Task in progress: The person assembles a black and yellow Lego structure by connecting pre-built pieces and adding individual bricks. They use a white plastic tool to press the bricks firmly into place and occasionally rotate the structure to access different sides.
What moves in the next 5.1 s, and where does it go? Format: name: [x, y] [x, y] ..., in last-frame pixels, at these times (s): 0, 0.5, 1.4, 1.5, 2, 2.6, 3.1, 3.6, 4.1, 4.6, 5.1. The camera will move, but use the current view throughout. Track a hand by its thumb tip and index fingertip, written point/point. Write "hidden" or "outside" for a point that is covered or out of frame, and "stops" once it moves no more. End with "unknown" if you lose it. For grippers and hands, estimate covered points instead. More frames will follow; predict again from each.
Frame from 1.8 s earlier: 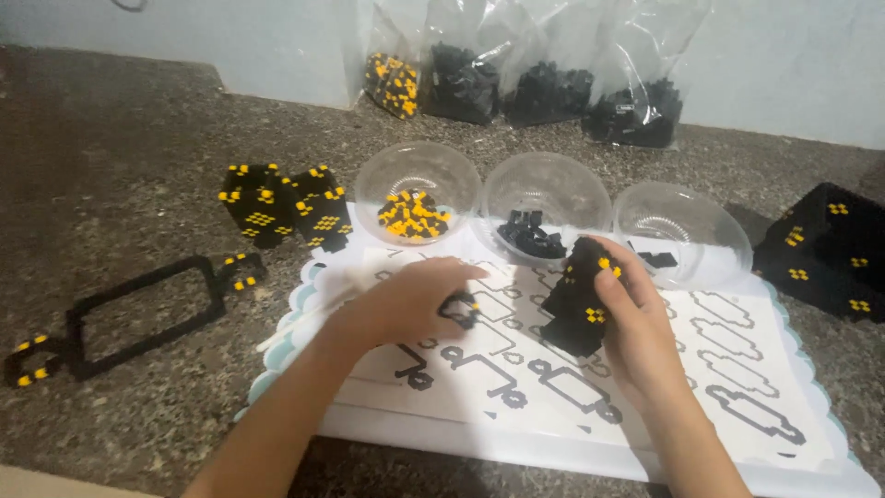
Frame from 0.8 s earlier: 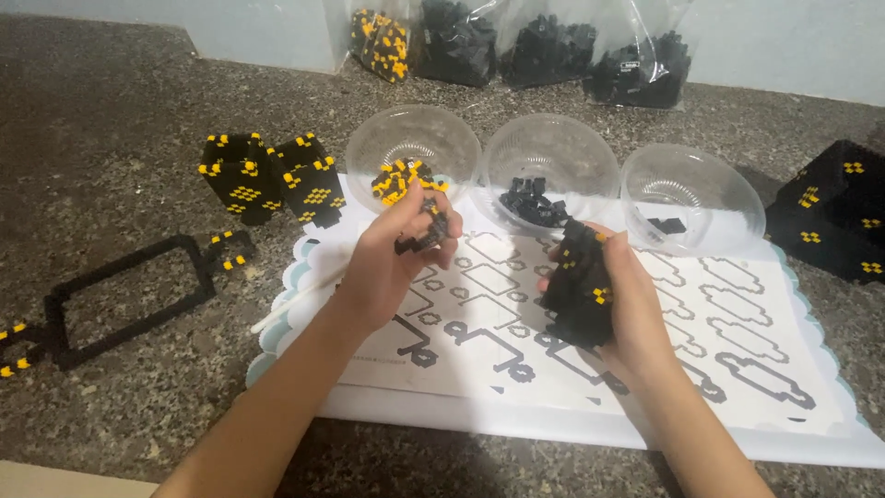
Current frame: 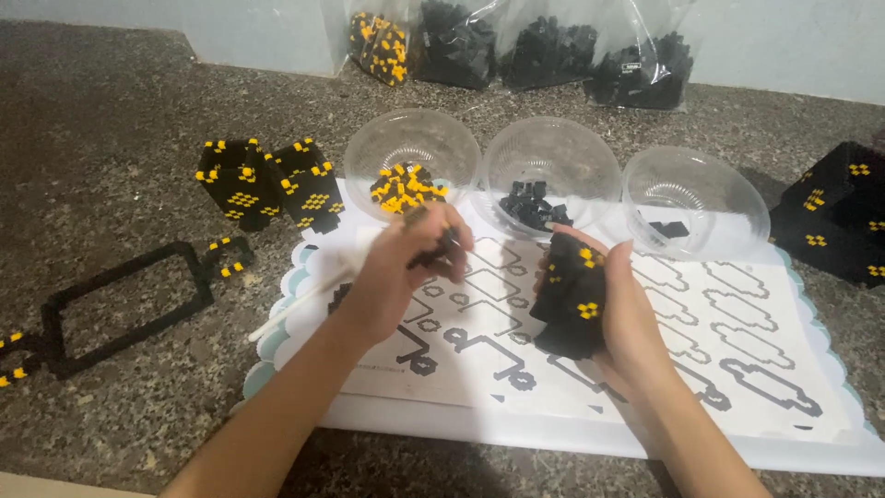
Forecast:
black and yellow brick tower structure: [570, 296] [550, 293] [561, 287] [561, 288] [565, 281] [570, 278] [568, 279] [556, 282] [550, 287] [559, 289] [538, 295]
small black and yellow brick ring: [436, 246] [474, 272] [448, 227] [453, 228] [471, 241] [473, 230] [462, 218] [468, 215] [477, 219] [476, 217] [501, 233]
left hand: [440, 212]/[466, 245] [524, 286]/[508, 276] [444, 217]/[464, 185] [447, 223]/[465, 191] [460, 260]/[475, 206] [448, 233]/[456, 243] [464, 248]/[465, 184] [477, 252]/[467, 175] [472, 249]/[480, 209] [473, 249]/[472, 183] [489, 262]/[495, 202]
right hand: [623, 239]/[550, 231] [569, 261]/[563, 251] [581, 243]/[539, 247] [580, 244]/[536, 247] [568, 266]/[563, 254] [554, 275]/[560, 254] [539, 281]/[558, 262] [523, 292]/[540, 249] [519, 298]/[550, 241] [550, 280]/[549, 263] [514, 310]/[521, 267]

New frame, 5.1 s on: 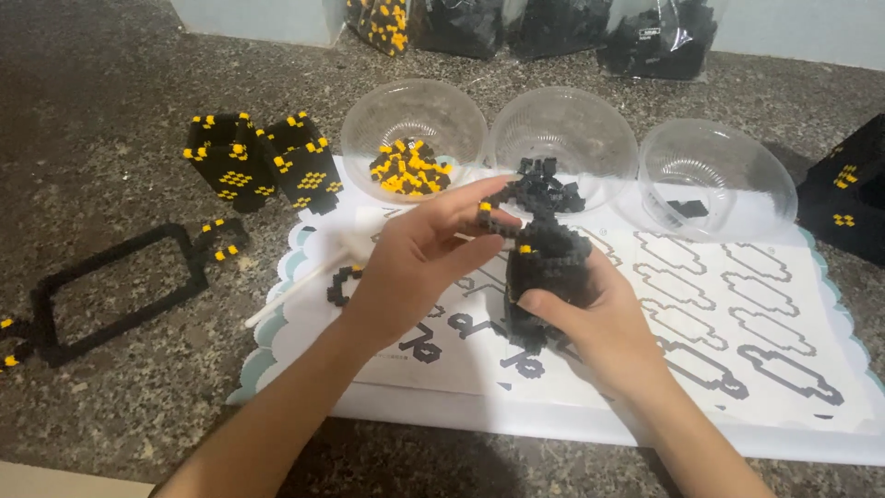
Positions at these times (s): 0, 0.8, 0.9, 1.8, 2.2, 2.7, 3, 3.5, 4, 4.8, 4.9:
black and yellow brick tower structure: [548, 281] [542, 284] [544, 283] [540, 286] [539, 283] [538, 285] [537, 287] [532, 290] [527, 290] [532, 277] [536, 276]
small black and yellow brick ring: [509, 214] [525, 237] [527, 237] [534, 249] hidden hidden hidden hidden hidden hidden hidden
left hand: [496, 246]/[502, 180] [512, 262]/[523, 220] [513, 265]/[524, 219] [523, 277]/[532, 237] [517, 278]/[523, 237] [518, 281]/[521, 234] [519, 281]/[536, 252] [519, 285]/[534, 260] [523, 278]/[530, 251] [521, 260]/[539, 234] [520, 261]/[535, 231]
right hand: [522, 297]/[529, 250] [508, 306]/[517, 241] [509, 306]/[520, 239] [508, 306]/[518, 250] [532, 287]/[536, 232] [534, 286]/[528, 236] [534, 293]/[534, 246] [528, 297]/[526, 239] [530, 290]/[550, 203] [525, 290]/[551, 212] [523, 293]/[566, 208]

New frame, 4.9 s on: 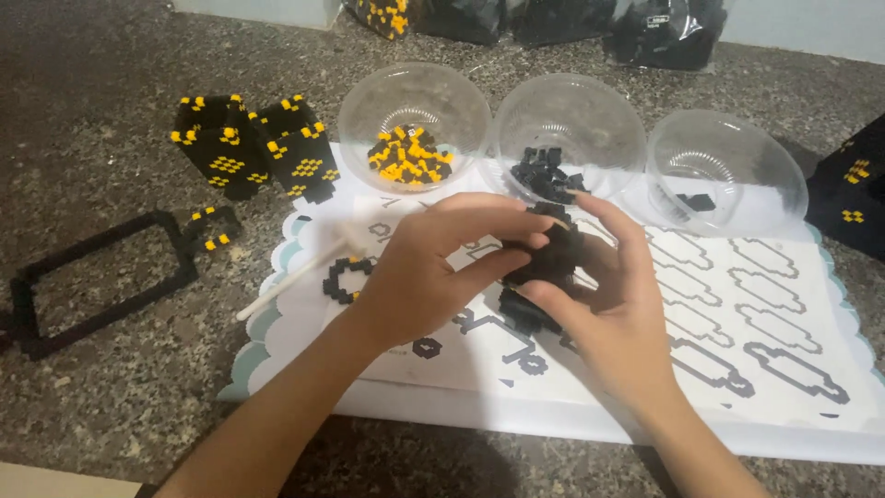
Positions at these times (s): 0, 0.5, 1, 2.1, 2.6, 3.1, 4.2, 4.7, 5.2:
black and yellow brick tower structure: [543, 268] [563, 261] [545, 271] [557, 310] [601, 264] [613, 260] [639, 263] [631, 250] [638, 244]
small white plastic hammer: [300, 274] [300, 274] [300, 274] [300, 274] [308, 256] [315, 241] [636, 201] [641, 218] [654, 216]
left hand: [528, 253]/[545, 221] [513, 258]/[550, 205] [518, 260]/[548, 202] [547, 302]/[566, 206] [377, 230]/[374, 184] [249, 308]/[277, 255] [518, 267]/[521, 299] [521, 275]/[583, 249] [549, 277]/[584, 244]
right hand: [529, 286]/[576, 198] [522, 288]/[590, 201] [521, 284]/[570, 190] [585, 292]/[531, 236] [559, 278]/[606, 196] [569, 265]/[620, 193] [587, 262]/[650, 196] [574, 268]/[653, 180] [584, 259]/[641, 211]

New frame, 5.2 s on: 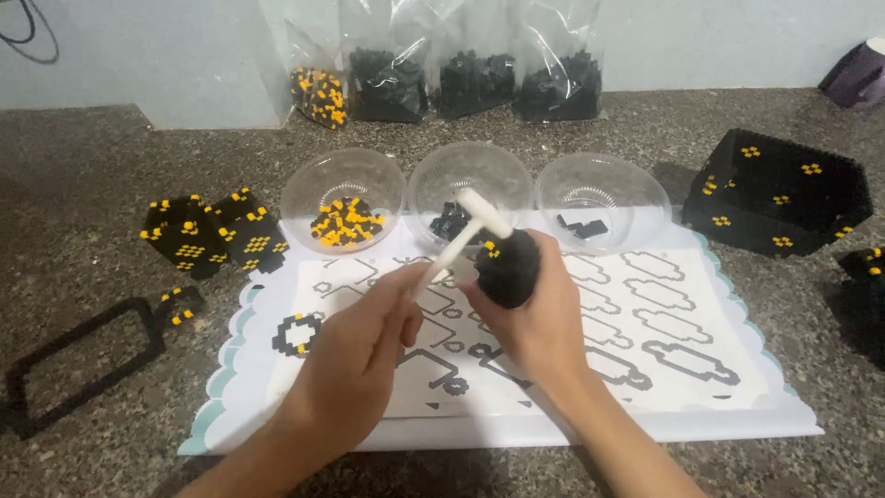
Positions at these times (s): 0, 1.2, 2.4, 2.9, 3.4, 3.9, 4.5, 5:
black and yellow brick tower structure: [506, 270] [500, 269] [493, 279] [495, 279] [489, 292] [529, 317] [554, 317] [566, 326]
small white plastic hammer: [454, 249] [440, 258] [455, 264] [423, 251] [431, 237] [435, 247] [459, 228] [461, 248]
left hand: [404, 303]/[439, 275] [385, 312]/[422, 276] [392, 334]/[429, 275] [376, 325]/[400, 274] [367, 300]/[406, 250] [366, 283]/[404, 265] [385, 273]/[431, 242] [392, 287]/[437, 252]
right hand: [463, 288]/[508, 243] [459, 289]/[505, 225] [481, 286]/[499, 253] [507, 280]/[498, 263] [443, 322]/[493, 252] [557, 299]/[463, 269] [587, 294]/[475, 283] [590, 311]/[476, 301]

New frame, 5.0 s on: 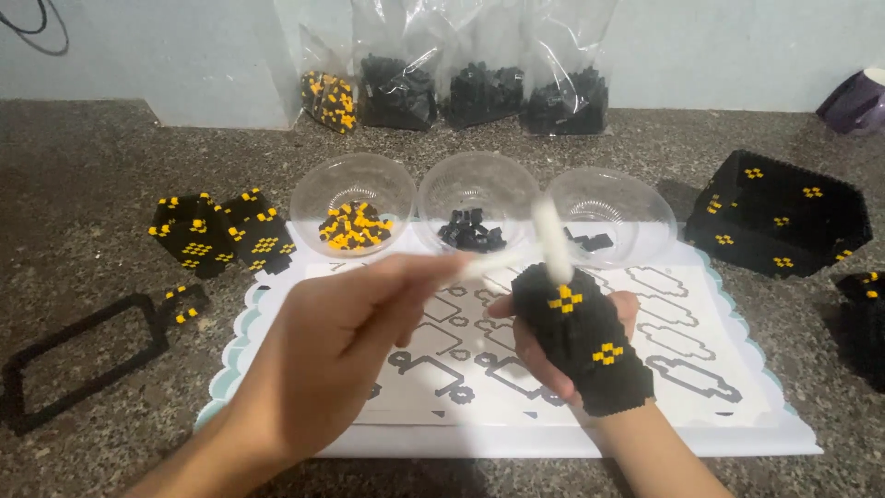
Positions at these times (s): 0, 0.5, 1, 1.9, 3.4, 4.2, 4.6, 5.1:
black and yellow brick tower structure: [581, 339] [582, 335] [557, 329] [509, 324] [496, 306] [505, 289] [504, 290] [509, 276]
small white plastic hammer: [498, 260] [436, 259] [406, 234] [455, 258] [487, 261] [344, 275] [323, 266] [267, 266]
left hand: [419, 295]/[463, 262] [418, 294]/[456, 265] [398, 281]/[435, 244] [398, 298]/[443, 270] [393, 308]/[453, 264] [378, 270]/[382, 273] [329, 273]/[347, 271] [272, 281]/[287, 265]
right hand: [605, 325]/[490, 312] [609, 322]/[496, 308] [585, 301]/[482, 291] [514, 312]/[470, 295] [471, 313]/[475, 263] [514, 274]/[503, 262] [510, 292]/[494, 259] [507, 275]/[499, 237]

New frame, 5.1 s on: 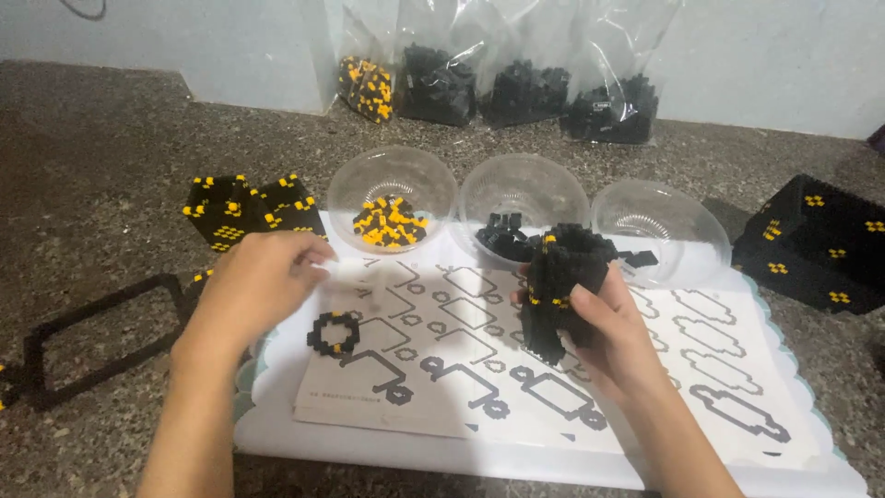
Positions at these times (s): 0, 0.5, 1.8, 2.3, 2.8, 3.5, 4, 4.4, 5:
black and yellow brick tower structure: [564, 292] [578, 295] [538, 291] [572, 294] [533, 290] [540, 288] [552, 281] [555, 309] [565, 291]
small black and yellow brick ring: [333, 333] [335, 331] [468, 287] [469, 286] [479, 288] [481, 284] [478, 282] [437, 264] [416, 264]
small white plastic hammer: [336, 270] [354, 294] stops
left hand: [312, 275]/[326, 260] [328, 364]/[354, 304] [496, 336]/[491, 274] [500, 354]/[489, 283] [485, 318]/[491, 276] [499, 338]/[497, 281] [506, 342]/[497, 273] [447, 292]/[434, 231] [422, 291]/[432, 236]
right hand: [568, 292]/[552, 249] [604, 274]/[556, 252] [559, 284]/[538, 250] [527, 302]/[550, 270] [577, 269]/[546, 234] [503, 325]/[545, 264] [529, 298]/[560, 254] [566, 290]/[516, 269] [526, 306]/[539, 261]

